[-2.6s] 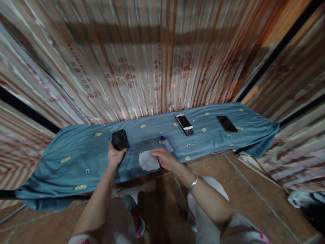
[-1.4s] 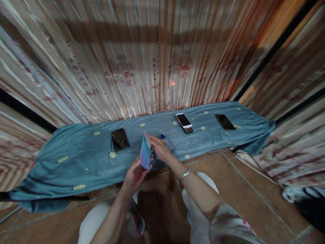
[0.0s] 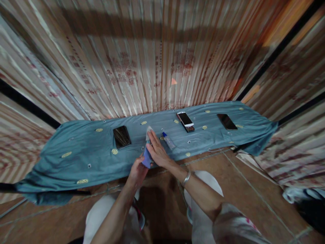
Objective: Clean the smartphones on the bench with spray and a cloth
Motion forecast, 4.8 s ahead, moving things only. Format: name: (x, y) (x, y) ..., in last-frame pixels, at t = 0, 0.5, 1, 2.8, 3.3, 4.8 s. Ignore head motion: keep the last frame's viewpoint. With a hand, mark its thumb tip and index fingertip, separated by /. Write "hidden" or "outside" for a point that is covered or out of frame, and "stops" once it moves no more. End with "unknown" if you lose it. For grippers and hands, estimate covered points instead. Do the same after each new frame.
blue-purple smartphone with cracked screen: (147, 150) (145, 152) (146, 147) (152, 143) (150, 145) hidden
small grey cleaning cloth: (149, 134) (145, 142) (154, 137) (148, 144) (144, 147) (145, 167)
left hand: (144, 156)/(148, 154) (143, 156)/(145, 153) (140, 155)/(144, 150) (153, 157)/(150, 145) (148, 152)/(141, 143) (135, 148)/(146, 143)
right hand: (147, 145)/(147, 131) (143, 155)/(140, 140) (151, 141)/(154, 131) unknown

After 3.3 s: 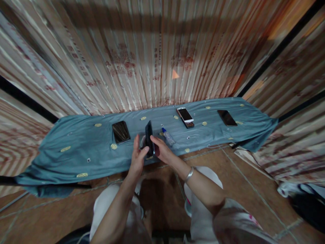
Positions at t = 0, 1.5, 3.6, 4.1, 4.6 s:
blue-purple smartphone with cracked screen: (149, 140) hidden (142, 149) (153, 159) (152, 157)
small grey cleaning cloth: (143, 142) (144, 161) (146, 151) (151, 139) (153, 139)
left hand: (147, 147)/(140, 138) (134, 142)/(145, 138) (132, 143)/(149, 145) (148, 145)/(154, 140) (145, 144)/(153, 140)

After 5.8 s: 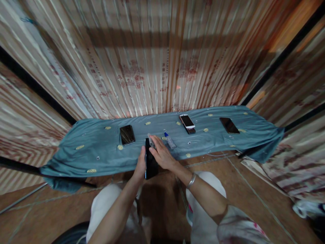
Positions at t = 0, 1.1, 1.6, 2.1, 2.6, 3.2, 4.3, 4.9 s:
blue-purple smartphone with cracked screen: (150, 159) (142, 153) (143, 152) (143, 150) (148, 153) (155, 159) (142, 153) (145, 153)
small grey cleaning cloth: (151, 141) (148, 155) (150, 166) (145, 170) (148, 164) (152, 141) (138, 157) (151, 156)
left hand: (143, 147)/(152, 143) (133, 144)/(146, 141) (133, 143)/(146, 141) (135, 143)/(145, 144) unknown
right hand: (150, 149)/(149, 135) (151, 160)/(146, 151) (157, 166)/(149, 162) (147, 169)/(145, 164) (148, 160)/(147, 156) (152, 139)/(152, 138) (144, 165)/(135, 158) (155, 160)/(148, 155)

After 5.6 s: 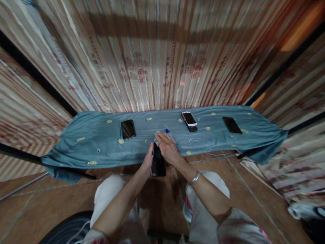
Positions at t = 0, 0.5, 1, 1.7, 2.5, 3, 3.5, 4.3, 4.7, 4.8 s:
blue-purple smartphone with cracked screen: (158, 159) (148, 146) (139, 144) (154, 153) (147, 149) (137, 145) (144, 151) (153, 156) (152, 152) (150, 150)
small grey cleaning cloth: (157, 138) (142, 153) (146, 153) (159, 137) (144, 147) (143, 156) (150, 146) (152, 136) (147, 142) (145, 145)
left hand: (153, 144)/(163, 144) (137, 139)/(152, 141) (130, 135)/(142, 134) (148, 142)/(159, 142) (136, 142)/(150, 141) (126, 138)/(139, 137) (137, 141)/(148, 143) (146, 142)/(155, 139) (143, 141)/(152, 138) (141, 141)/(152, 140)
right hand: (161, 142)/(154, 136) (147, 162)/(138, 155) (151, 159)/(141, 154) (161, 142)/(155, 137) (149, 154)/(140, 148) (149, 161)/(140, 158) (154, 149)/(147, 144) (155, 141)/(149, 135) (151, 149)/(143, 144) (150, 153)/(141, 147)

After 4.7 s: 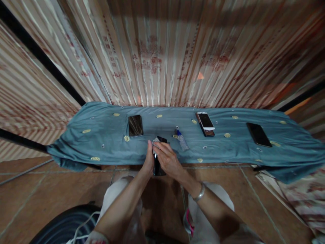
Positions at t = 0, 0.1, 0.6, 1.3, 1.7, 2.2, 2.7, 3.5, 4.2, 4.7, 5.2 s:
blue-purple smartphone with cracked screen: (159, 155) (158, 153) (151, 147) (159, 156) (163, 162) (161, 164) (151, 149) (147, 150) (161, 162) (160, 164) (153, 158)
small grey cleaning cloth: (155, 144) (153, 148) (153, 160) (166, 145) (166, 144) (160, 143) (146, 161) (156, 156) (164, 141) (158, 144) (149, 157)
left hand: (151, 142)/(160, 140) (148, 141)/(161, 141) (142, 135)/(154, 136) (155, 143)/(167, 146) (156, 147)/(170, 149) (155, 146)/(167, 146) (141, 140)/(156, 143) (140, 139)/(153, 139) (154, 146)/(168, 149) (154, 146)/(166, 147) unknown
right hand: (159, 154)/(151, 146) (158, 158)/(148, 150) (158, 169)/(148, 162) (169, 151)/(161, 144) (169, 149)/(163, 141) (163, 151)/(155, 142) (149, 171)/(141, 163) (159, 162)/(152, 157) (166, 147)/(160, 141) (160, 152)/(152, 146) (153, 167)/(144, 162)

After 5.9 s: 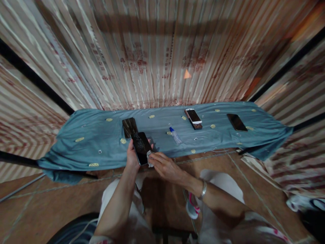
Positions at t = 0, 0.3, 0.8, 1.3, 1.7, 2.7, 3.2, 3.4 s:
blue-purple smartphone with cracked screen: (142, 148) (145, 149) (156, 155) (162, 162) (160, 158) (147, 150) (145, 147) (145, 146)
small grey cleaning cloth: (150, 159) (154, 157) (162, 141) (160, 139) (163, 141) (159, 157) (154, 161) (153, 160)
left hand: (133, 140)/(145, 137) (136, 140)/(147, 139) (151, 144)/(160, 145) (159, 148)/(166, 147) (156, 146)/(163, 148) (140, 139)/(152, 137) (137, 137)/(149, 135) (136, 136)/(146, 133)
right hand: (154, 165)/(146, 162) (158, 162)/(150, 159) (165, 145)/(158, 141) (163, 143)/(156, 139) (166, 141)/(159, 138) (154, 153)/(154, 155) (155, 157)/(155, 158) (155, 157)/(154, 156)

